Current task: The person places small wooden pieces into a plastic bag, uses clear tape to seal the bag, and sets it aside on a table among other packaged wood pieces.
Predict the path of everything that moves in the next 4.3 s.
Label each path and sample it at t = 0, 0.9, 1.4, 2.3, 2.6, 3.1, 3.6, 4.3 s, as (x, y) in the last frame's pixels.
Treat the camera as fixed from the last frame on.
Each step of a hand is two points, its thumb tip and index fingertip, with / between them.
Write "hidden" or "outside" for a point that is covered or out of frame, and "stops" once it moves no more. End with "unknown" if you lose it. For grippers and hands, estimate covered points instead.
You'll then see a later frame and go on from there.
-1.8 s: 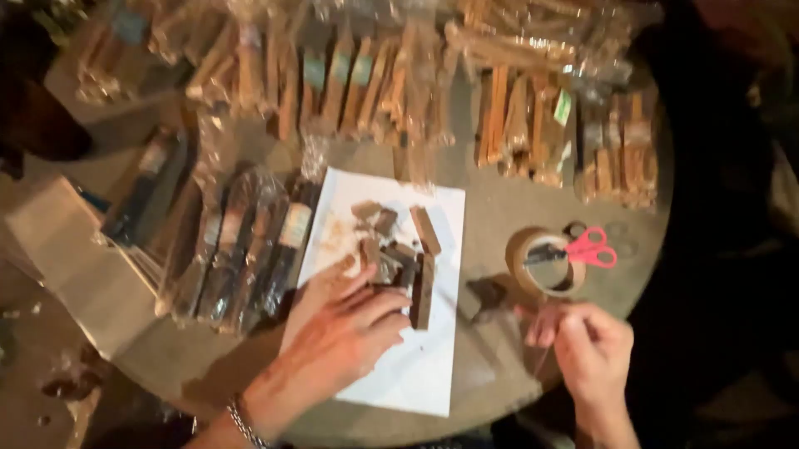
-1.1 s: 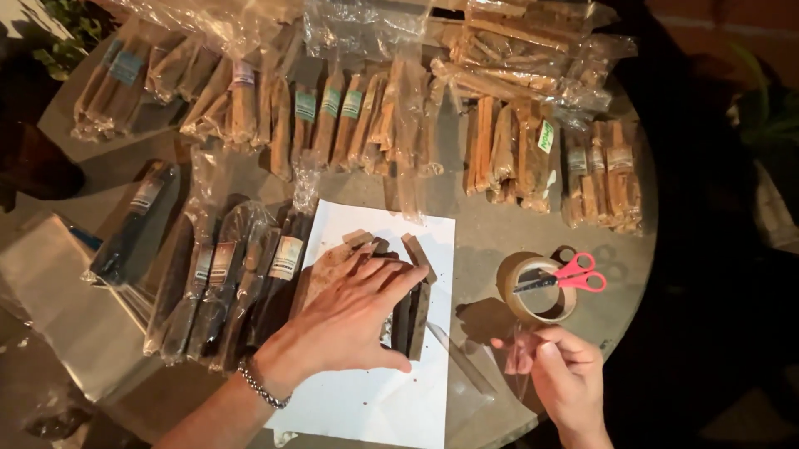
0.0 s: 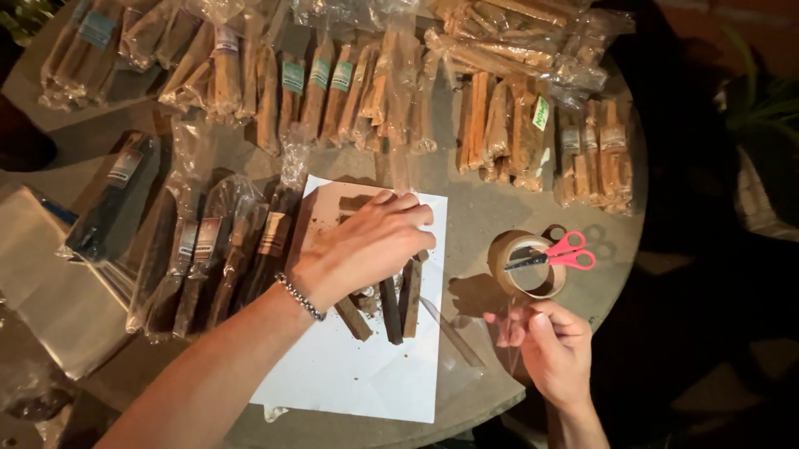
short dark wood stick: hidden hidden hidden hidden hidden (379, 247) (382, 244) (391, 275)
left hand: (397, 240)/(419, 256) (367, 231)/(423, 219) (342, 281)/(399, 263) (364, 251)/(395, 258) (380, 266)/(404, 271) (405, 372)/(401, 271) (355, 262)/(366, 249) (362, 271)/(388, 270)
right hand: (539, 316)/(518, 326) (541, 314)/(516, 324) (542, 314)/(517, 324) (540, 319)/(518, 327) (542, 322)/(520, 337) (539, 319)/(520, 334) (538, 316)/(519, 343) (541, 317)/(521, 342)

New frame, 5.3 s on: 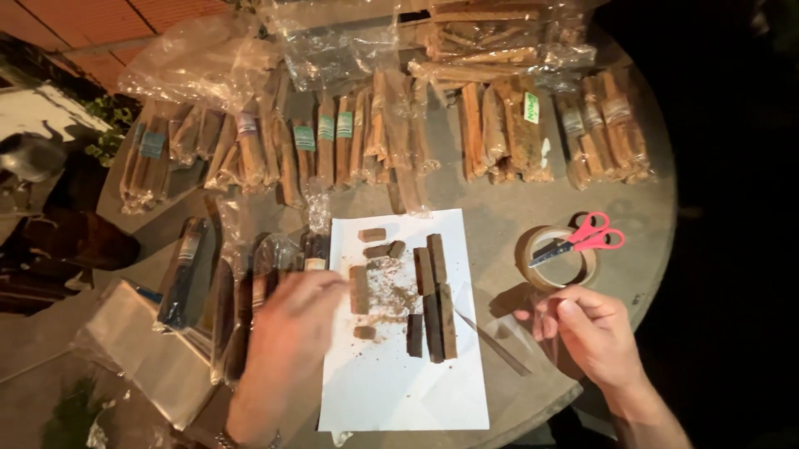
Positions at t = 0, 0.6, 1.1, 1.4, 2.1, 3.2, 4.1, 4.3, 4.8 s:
short speckled brown wood stick: (358, 289) (371, 287) (411, 287) (414, 295) stops
small angled brown wood chunk: (377, 251) (377, 251) (377, 251) (385, 252) (406, 255) (404, 262) stops
tiny brown wood chunk: (365, 332) (365, 332) (365, 332) (365, 332) (365, 332) (365, 332) (361, 323) (371, 271) (413, 236)
left hand: (332, 296)/(348, 288) (385, 289)/(384, 254) (421, 282)/(410, 259) (413, 273)/(396, 242) (419, 260)/(413, 246) (386, 248)/(406, 231) (363, 334)/(377, 324) (374, 277)/(382, 267) (421, 229)/(421, 232)
right hand: (562, 303)/(550, 328) (559, 302)/(547, 325) (561, 303)/(546, 321) (561, 302)/(543, 318) (560, 303)/(539, 313) (561, 302)/(546, 323) (562, 303)/(540, 311) (561, 301)/(540, 311) (561, 301)/(541, 304)

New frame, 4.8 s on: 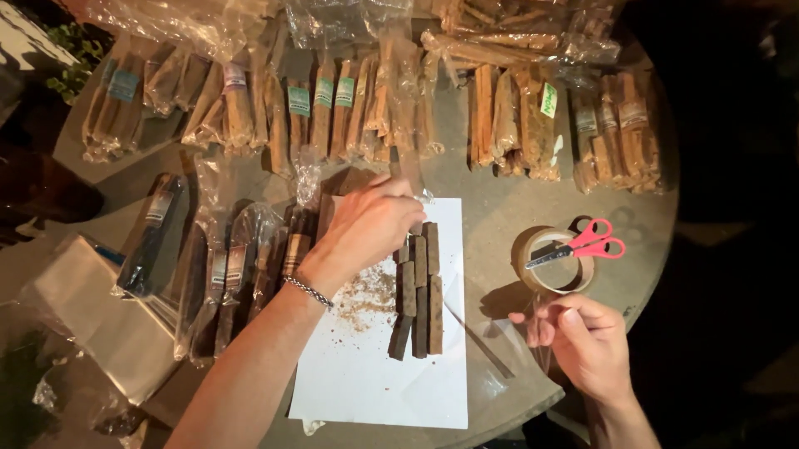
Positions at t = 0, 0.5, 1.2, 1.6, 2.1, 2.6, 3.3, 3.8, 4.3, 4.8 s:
small tan wood block: (369, 214) (369, 214) (369, 214) (367, 203) (388, 226) (395, 220) (409, 212) (385, 209) (386, 211) (396, 223)
left hand: (422, 219)/(421, 222) (401, 222)/(412, 211) (382, 282)/(379, 292) (368, 212)/(376, 186) (399, 230)/(400, 226) (403, 225)/(405, 209) (421, 214)/(426, 203) (399, 214)/(400, 206) (400, 216)/(400, 206) (405, 224)/(408, 215)

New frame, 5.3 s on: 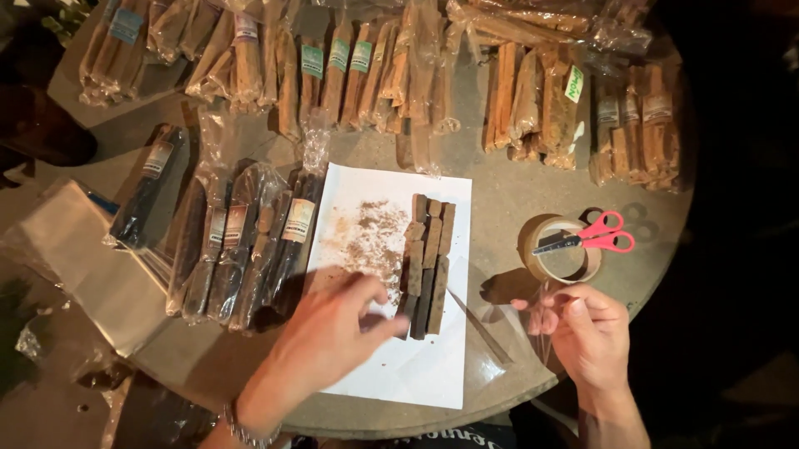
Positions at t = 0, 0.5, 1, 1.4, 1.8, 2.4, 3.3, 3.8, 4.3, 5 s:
small tan wood block: (372, 319) (369, 333) (332, 305) (335, 308) (338, 305) (430, 192) (441, 190) (445, 203) (437, 204) hidden
left hand: (405, 326)/(381, 323) (407, 344)/(392, 301) (331, 315)/(327, 301) (338, 319)/(318, 288) (338, 317)/(334, 299) (431, 204)/(427, 191) (390, 184)/(453, 181) (396, 190)/(452, 164) (404, 185)/(446, 202) (420, 201)/(486, 198)

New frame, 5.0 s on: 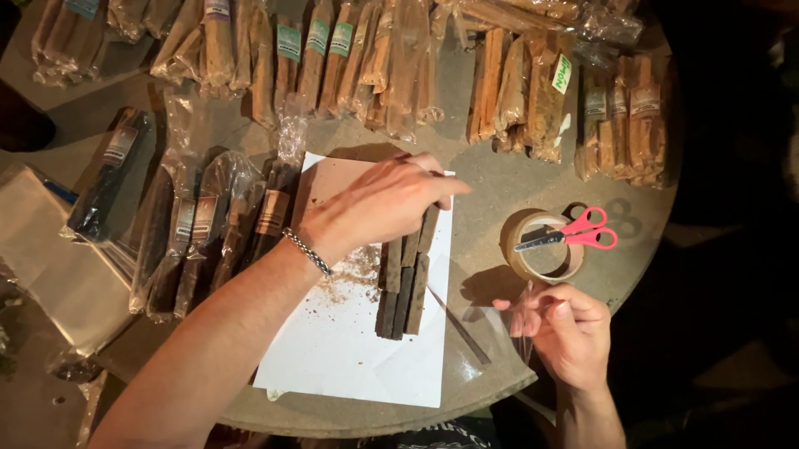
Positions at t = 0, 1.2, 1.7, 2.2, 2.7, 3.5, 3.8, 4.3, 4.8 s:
left hand: (400, 195)/(468, 192) (385, 225)/(418, 156) (375, 207)/(415, 157) (389, 217)/(410, 150) (402, 362)/(401, 240) (409, 341)/(398, 231) (413, 353)/(398, 223) (358, 170)/(397, 172) (359, 163)/(392, 166)

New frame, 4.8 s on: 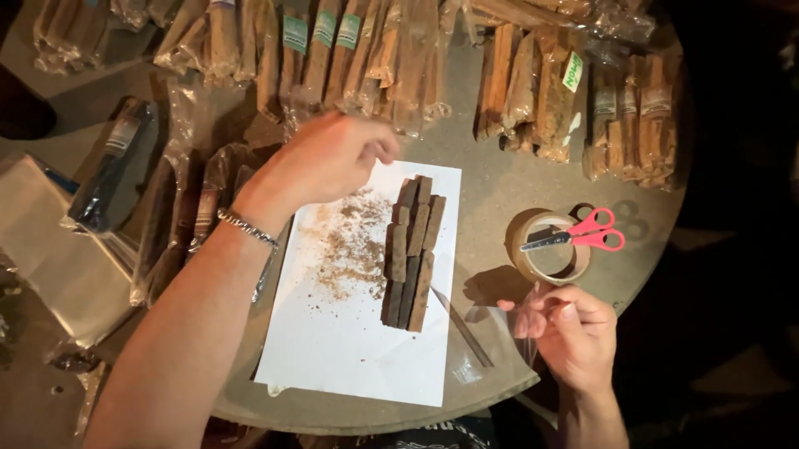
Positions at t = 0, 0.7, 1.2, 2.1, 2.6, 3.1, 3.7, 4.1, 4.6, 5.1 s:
tiny brown wood chunk: hidden hidden (433, 130) (441, 182) (442, 188) stops
left hand: (366, 159)/(399, 163) (383, 124)/(423, 112) (441, 141)/(451, 140) (443, 167)/(465, 153) (455, 178)/(470, 157) (380, 197)/(395, 171) (389, 238)/(398, 197) (358, 265)/(341, 205) (329, 370)/(311, 356) (304, 364)/(247, 351)

